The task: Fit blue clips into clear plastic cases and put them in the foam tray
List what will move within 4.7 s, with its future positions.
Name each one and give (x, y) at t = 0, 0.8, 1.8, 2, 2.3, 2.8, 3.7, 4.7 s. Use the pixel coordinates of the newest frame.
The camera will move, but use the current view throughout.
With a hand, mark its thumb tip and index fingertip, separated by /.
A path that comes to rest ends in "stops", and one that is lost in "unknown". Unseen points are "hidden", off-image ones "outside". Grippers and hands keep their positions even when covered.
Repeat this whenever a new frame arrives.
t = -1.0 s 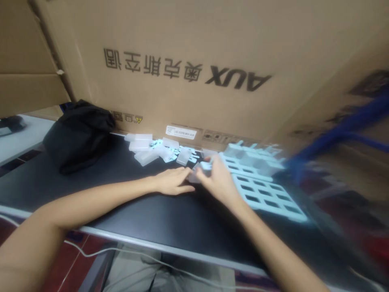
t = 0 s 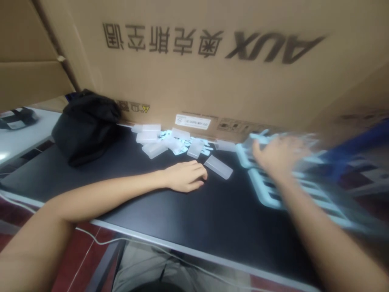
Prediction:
clear plastic case: (219, 167) (219, 167) (201, 161) (196, 157) (197, 160) (198, 169) hidden (189, 157)
clear plastic case: (226, 146) (226, 146) (224, 144) (219, 137) (207, 147) (209, 159) (224, 162) (208, 175)
blue slotted lid: hidden hidden hidden hidden hidden hidden (215, 170) (209, 184)
left hand: (202, 184)/(203, 181) (201, 182)/(207, 171) (200, 171)/(201, 152) (201, 167)/(195, 150) (203, 173)/(198, 153) (202, 182)/(205, 163) (194, 171)/(201, 171) (201, 185)/(199, 171)
right hand: (257, 140)/(277, 136) (249, 140)/(269, 126) (218, 152)/(216, 140) (218, 146)/(216, 135) (208, 154)/(203, 145) (213, 170)/(211, 165) (226, 168)/(224, 163) (213, 182)/(202, 174)

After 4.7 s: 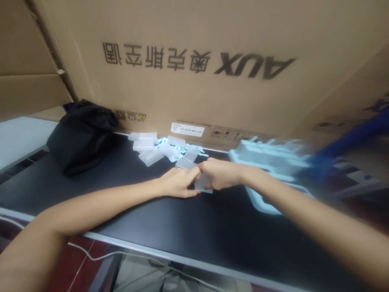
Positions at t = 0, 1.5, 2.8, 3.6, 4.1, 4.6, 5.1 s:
clear plastic case: (204, 182) (205, 183) (199, 179) (189, 169) (199, 176) (205, 182) (205, 181)
blue slotted lid: (206, 191) (205, 191) (197, 188) (189, 163) (201, 170) (208, 175) (208, 173)
blue stick clip: hidden hidden hidden (203, 154) (205, 155) (219, 164) (211, 168)
left hand: (198, 192)/(196, 178) (200, 194)/(198, 181) (197, 190)/(195, 180) (195, 170)/(190, 160) (199, 184)/(201, 168) (199, 191)/(204, 166) (199, 191)/(204, 162)
right hand: (209, 189)/(198, 182) (214, 190)/(202, 179) (202, 189)/(199, 177) (209, 155)/(205, 151) (210, 161)/(208, 161) (235, 163)/(232, 166) (220, 167)/(216, 172)

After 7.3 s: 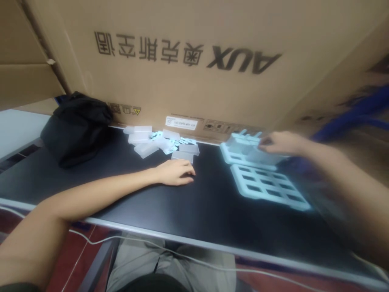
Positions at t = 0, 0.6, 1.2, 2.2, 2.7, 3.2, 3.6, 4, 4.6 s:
clear plastic case: (182, 157) (182, 157) (182, 167) (183, 170) (184, 171) (184, 173) (186, 176) (187, 168) hidden
clear plastic case: (189, 149) (189, 149) (189, 149) (192, 154) (199, 151) (199, 157) (202, 161) (194, 150) (208, 158)
left hand: (191, 180)/(193, 176) (189, 167)/(188, 158) (191, 174)/(187, 162) (193, 182)/(188, 168) (194, 181)/(194, 170) (194, 182)/(191, 173) (195, 188)/(196, 175) (191, 177)/(193, 168) (186, 171)/(191, 168)
right hand: (259, 146)/(260, 148) (251, 145)/(259, 149) (253, 148)/(259, 151) (202, 161)/(197, 154) (201, 155)/(201, 146) (200, 162)/(204, 160) (211, 168)/(210, 165) (194, 158)/(191, 142) (209, 169)/(199, 157)

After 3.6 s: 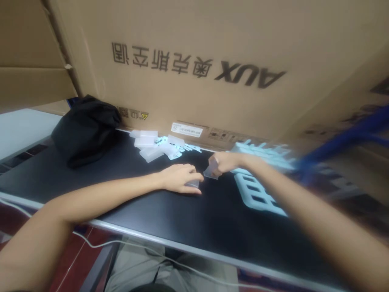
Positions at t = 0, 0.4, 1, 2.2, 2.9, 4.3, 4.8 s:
clear plastic case: (193, 182) (194, 174) hidden (178, 161) stops
clear plastic case: (211, 169) (202, 159) (219, 169) (223, 179) (206, 163) (204, 179) (203, 180)
blue slotted lid: hidden hidden (204, 163) (204, 177) (206, 198) (202, 188) (200, 188)
blue stick clip: hidden hidden (202, 162) (190, 168) (190, 168) hidden hidden
left hand: (200, 195)/(200, 182) (195, 184)/(198, 175) (190, 178)/(196, 175) (203, 192)/(200, 187) (200, 197)/(197, 195) (197, 190)/(196, 181) (198, 191)/(194, 178)
right hand: (216, 175)/(214, 173) (198, 165)/(196, 148) (215, 177)/(203, 164) (221, 189)/(204, 174) (207, 170)/(205, 163) (209, 184)/(210, 185) (204, 186)/(206, 186)

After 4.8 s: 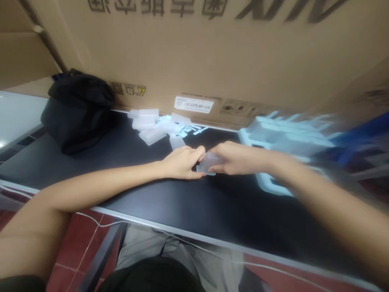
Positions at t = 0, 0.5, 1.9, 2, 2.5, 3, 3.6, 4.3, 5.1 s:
clear plastic case: (177, 144) (177, 144) (177, 144) (177, 144) (177, 144) hidden hidden hidden (187, 161)
clear plastic case: (210, 163) (209, 162) (202, 158) (202, 156) (205, 156) (205, 152) (282, 143) (272, 143) (269, 137)
blue slotted lid: (207, 172) (204, 172) (207, 150) (206, 150) (208, 148) (207, 146) (283, 131) (275, 132) (273, 129)
blue stick clip: hidden hidden (209, 142) (211, 142) (220, 136) (212, 139) (289, 123) (280, 127) hidden
left hand: (204, 175)/(199, 161) (203, 176)/(199, 159) (200, 162)/(203, 148) (199, 163)/(203, 148) (202, 162)/(204, 145) (201, 161)/(200, 149) (199, 159)/(193, 158) (203, 162)/(197, 159) (194, 167)/(192, 159)
right hand: (211, 170)/(214, 169) (209, 172)/(209, 171) (212, 147)/(208, 146) (215, 151)/(209, 148) (216, 142)/(217, 139) (200, 157)/(208, 141) (265, 134)/(290, 135) (253, 141)/(283, 132) (252, 141)/(279, 126)

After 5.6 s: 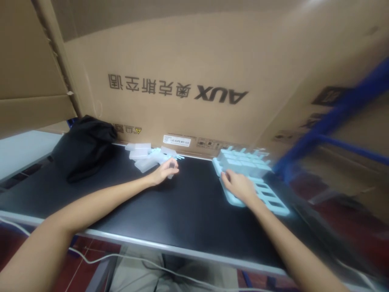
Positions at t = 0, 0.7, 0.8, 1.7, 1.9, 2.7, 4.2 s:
clear plastic case: (172, 168) (180, 183) (180, 182) (178, 169) (178, 169) (179, 171) (185, 174)
blue slotted lid: hidden hidden hidden (187, 163) (188, 164) (181, 169) (188, 167)
left hand: (178, 170)/(175, 169) (184, 195)/(182, 183) (185, 194)/(185, 182) (184, 178)/(181, 162) (184, 179)/(180, 157) (185, 176)/(183, 168) (185, 177)/(187, 165)
right hand: (222, 173)/(226, 178) (182, 161)/(179, 157) (182, 162)/(180, 160) (188, 168)/(188, 161) (186, 162)/(189, 155) (185, 159)/(184, 160) (205, 152)/(207, 155)

